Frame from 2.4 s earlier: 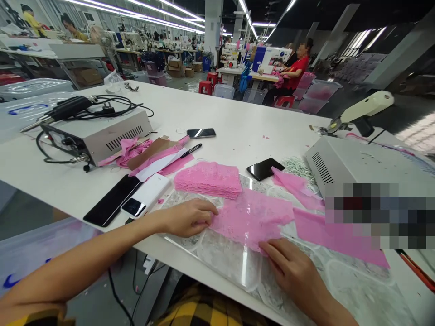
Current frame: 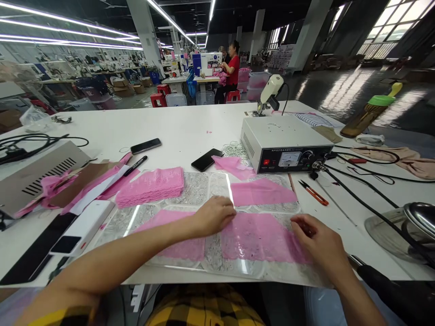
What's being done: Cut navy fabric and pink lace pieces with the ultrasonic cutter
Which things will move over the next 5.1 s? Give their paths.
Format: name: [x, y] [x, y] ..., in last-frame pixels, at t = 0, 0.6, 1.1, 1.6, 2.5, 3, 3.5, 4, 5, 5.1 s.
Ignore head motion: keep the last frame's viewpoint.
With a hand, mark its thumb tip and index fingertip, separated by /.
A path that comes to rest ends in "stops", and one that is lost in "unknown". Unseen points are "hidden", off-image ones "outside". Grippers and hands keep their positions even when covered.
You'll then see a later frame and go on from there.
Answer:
pink lace piece: [260, 238] [238, 253] [238, 253] [238, 253] [238, 253] [238, 253] [238, 253] hidden hidden hidden
plain pink mesh piece: [262, 193] [260, 191] [259, 231] [260, 233] [259, 228] [253, 226] [251, 227] [184, 219] [186, 237] [183, 238]
left hand: [233, 216]/[234, 220] [238, 196]/[237, 203] [236, 242]/[234, 252] [231, 241]/[228, 254] [230, 237]/[231, 246] [230, 234]/[228, 244] [231, 234]/[229, 244] [194, 205]/[190, 220] [166, 226]/[174, 225] [162, 228]/[172, 224]
right hand: [294, 224]/[292, 224] [267, 201]/[264, 197] [285, 251]/[272, 247] [279, 256]/[273, 255] [258, 246]/[255, 247] [258, 240]/[254, 240] [281, 226]/[274, 220] [179, 230]/[171, 231] [207, 224]/[213, 230] [200, 224]/[207, 232]

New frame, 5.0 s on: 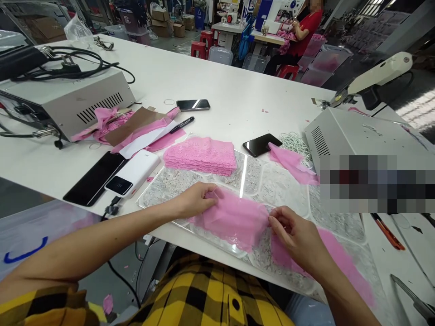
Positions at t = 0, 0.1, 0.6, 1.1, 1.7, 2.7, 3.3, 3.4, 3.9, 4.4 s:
plain pink mesh piece: [232, 217] [230, 217] [221, 207] stops
plain pink mesh piece: [330, 261] [330, 261] [308, 245] [314, 247] [319, 249] [310, 248] stops
black ultrasonic cutter handpiece: [423, 312] [423, 312] [423, 312] [423, 312] [423, 312] [423, 312] [423, 312] [423, 312] outside outside
left hand: [219, 201]/[223, 201] [214, 201]/[220, 199] [233, 218]/[245, 217] [277, 262]/[298, 256] [331, 270]/[344, 267] [326, 274]/[344, 279] [345, 286]/[360, 287] [344, 285]/[359, 287] [340, 283]/[355, 286] [341, 286]/[354, 288]
right hand: [270, 218]/[271, 225] [265, 216]/[266, 224] [332, 237]/[329, 238] [380, 280]/[371, 271] [390, 308]/[388, 299] [384, 308]/[388, 293] [388, 313]/[390, 305] [391, 318]/[397, 314] outside outside

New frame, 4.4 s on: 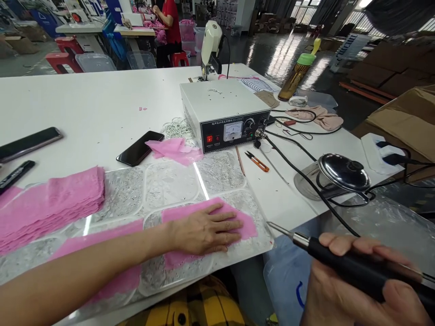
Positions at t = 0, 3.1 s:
black ultrasonic cutter handpiece: [370, 272] [227, 290]
left hand: [227, 251]/[241, 240] [145, 284]/[170, 275]
right hand: [385, 275]/[357, 244] [227, 300]/[219, 278]

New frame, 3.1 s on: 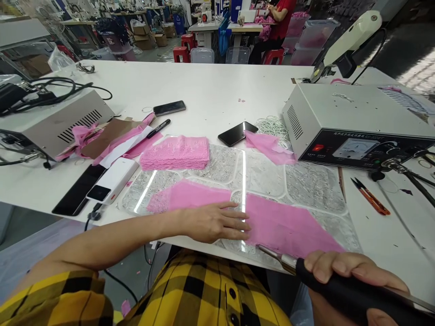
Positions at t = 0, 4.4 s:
left hand: [229, 235]/[247, 241] [197, 232]/[210, 231]

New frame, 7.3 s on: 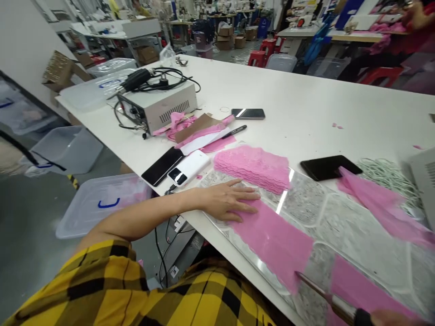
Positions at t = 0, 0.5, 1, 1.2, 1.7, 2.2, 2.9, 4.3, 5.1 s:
black ultrasonic cutter handpiece: hidden hidden [280, 231] [260, 220] [252, 215] [253, 213] [260, 207] [333, 217] [328, 213]
left hand: [241, 222]/[257, 213] [208, 199]/[227, 208] [205, 202]/[223, 208] [207, 202]/[222, 208] [207, 204]/[223, 209] [205, 203]/[221, 208] [202, 204]/[217, 208] [210, 214]/[222, 208] [211, 215]/[221, 210]

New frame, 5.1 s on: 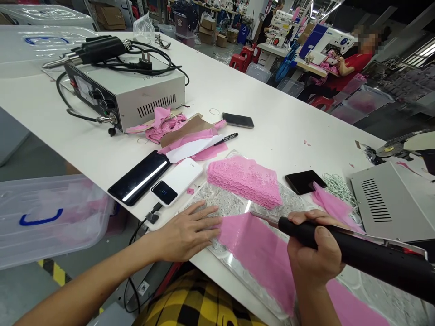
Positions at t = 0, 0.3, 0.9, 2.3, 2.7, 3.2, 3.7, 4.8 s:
black ultrasonic cutter handpiece: [347, 248] [342, 249] [326, 247] [394, 282] [391, 277] [419, 299] outside outside
left hand: [210, 242]/[221, 233] [210, 242]/[222, 234] [210, 244]/[220, 235] [229, 240]/[241, 231] [229, 241]/[241, 231] [225, 240]/[240, 231] [224, 236]/[241, 230] [223, 236]/[242, 230]
right hand: [317, 230]/[319, 226] [313, 232]/[314, 225] [298, 230]/[300, 225] [349, 253]/[353, 245] [342, 247]/[347, 243] [374, 270]/[377, 262] [393, 281]/[395, 271] [425, 308]/[428, 300]

